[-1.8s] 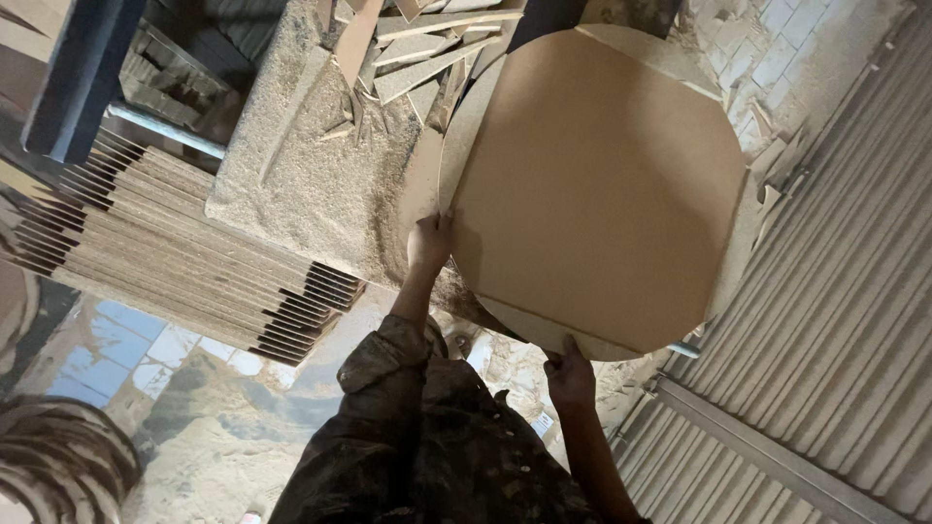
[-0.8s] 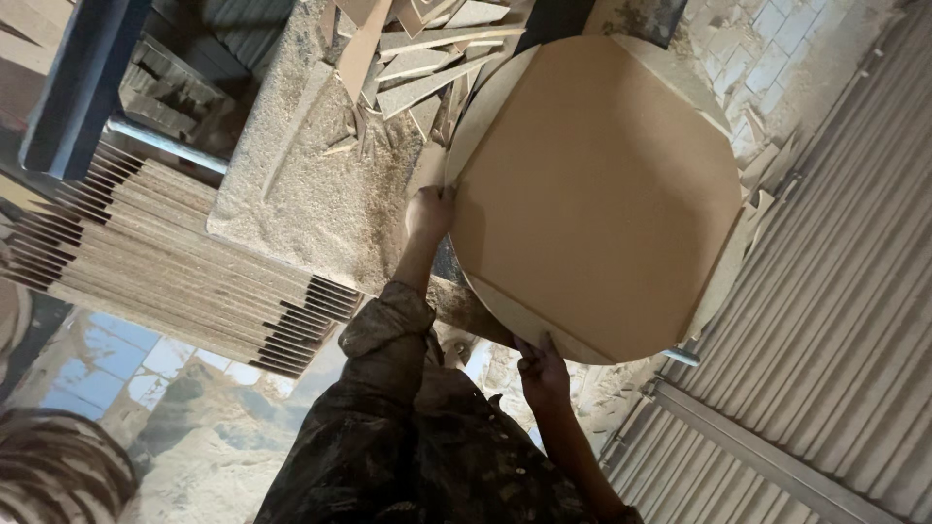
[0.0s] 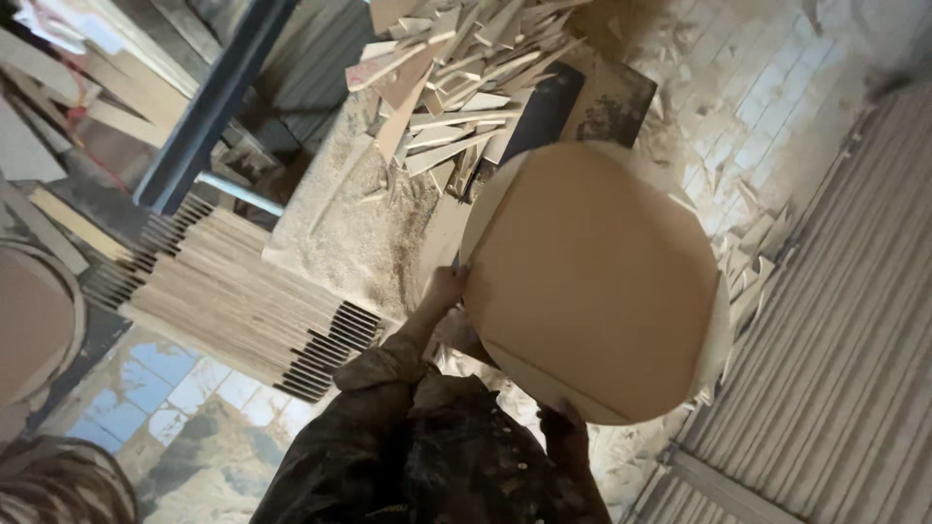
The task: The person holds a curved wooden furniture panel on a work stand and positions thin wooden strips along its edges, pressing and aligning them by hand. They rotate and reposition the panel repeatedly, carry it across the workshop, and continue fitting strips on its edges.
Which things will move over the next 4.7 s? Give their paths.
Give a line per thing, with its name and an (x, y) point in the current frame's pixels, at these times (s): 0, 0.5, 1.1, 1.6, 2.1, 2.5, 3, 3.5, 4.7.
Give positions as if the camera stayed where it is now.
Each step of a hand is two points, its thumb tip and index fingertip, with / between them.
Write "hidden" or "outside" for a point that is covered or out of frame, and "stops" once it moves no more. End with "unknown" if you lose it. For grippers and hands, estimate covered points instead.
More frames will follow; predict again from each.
round wooden panel with edge strips: (591, 282) (639, 278) (411, 289) (73, 291) outside outside outside stops
square wooden panel with edge strips: hidden (240, 344) (240, 344) (240, 344) (240, 344) (240, 344) (240, 344) (240, 359) (217, 434)
left hand: (474, 258)/(467, 277) (420, 418)/(420, 417) outside outside outside outside outside outside outside
right hand: (545, 408)/(549, 392) (637, 402)/(631, 393) (430, 512)/(408, 500) outside outside outside outside/(24, 353) (164, 359)/(201, 321) (130, 450)/(152, 439)

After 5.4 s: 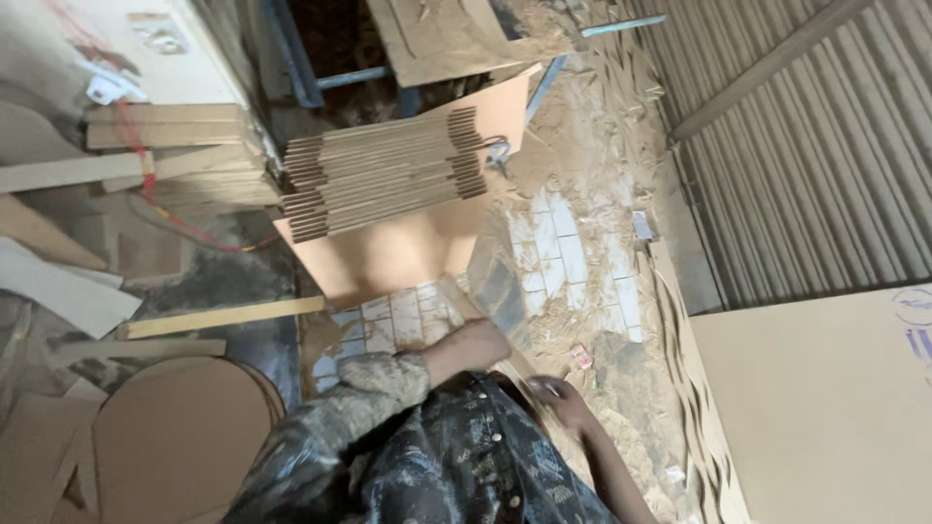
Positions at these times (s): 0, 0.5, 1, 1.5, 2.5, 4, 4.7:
square wooden panel with edge strips: (510, 364) (592, 335) (582, 167) (385, 208) outside (528, 118) (536, 139)
left hand: (488, 354)/(487, 355) (645, 358)/(647, 356) (606, 197)/(610, 186) (441, 246)/(439, 196) outside (636, 107)/(631, 84) (649, 145)/(638, 119)
right hand: (531, 388)/(526, 376) (622, 376)/(620, 382) (691, 257)/(691, 249) (574, 156)/(561, 152) (558, 54)/(525, 82) (692, 80)/(672, 92) (683, 83)/(667, 83)

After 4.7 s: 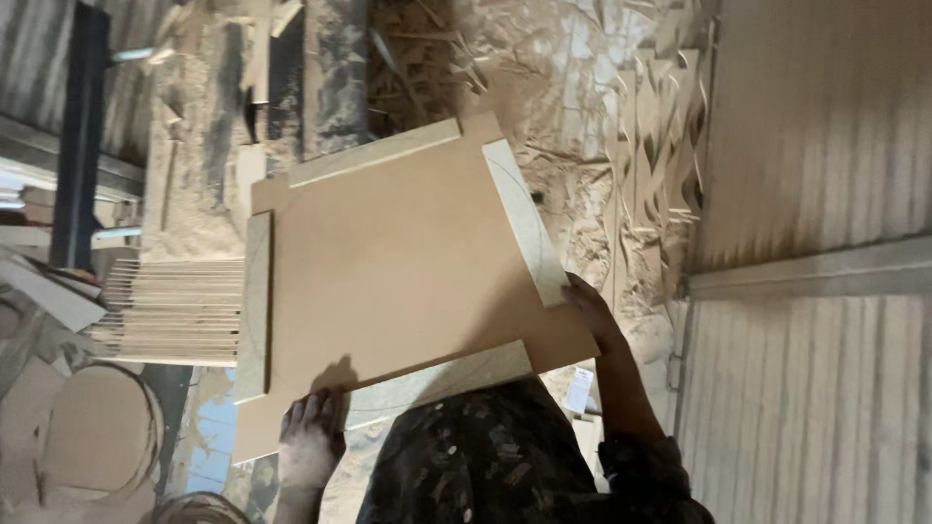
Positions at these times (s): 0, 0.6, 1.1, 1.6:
square wooden panel with edge strips: (400, 284) (431, 252) (418, 207) (395, 125)
left hand: (332, 428)/(334, 387) (338, 365)/(274, 373) (362, 299)/(367, 304) (345, 233)/(359, 247)
right hand: (565, 290)/(557, 274) (590, 296)/(579, 285) (539, 249)/(542, 239) (504, 177)/(522, 147)

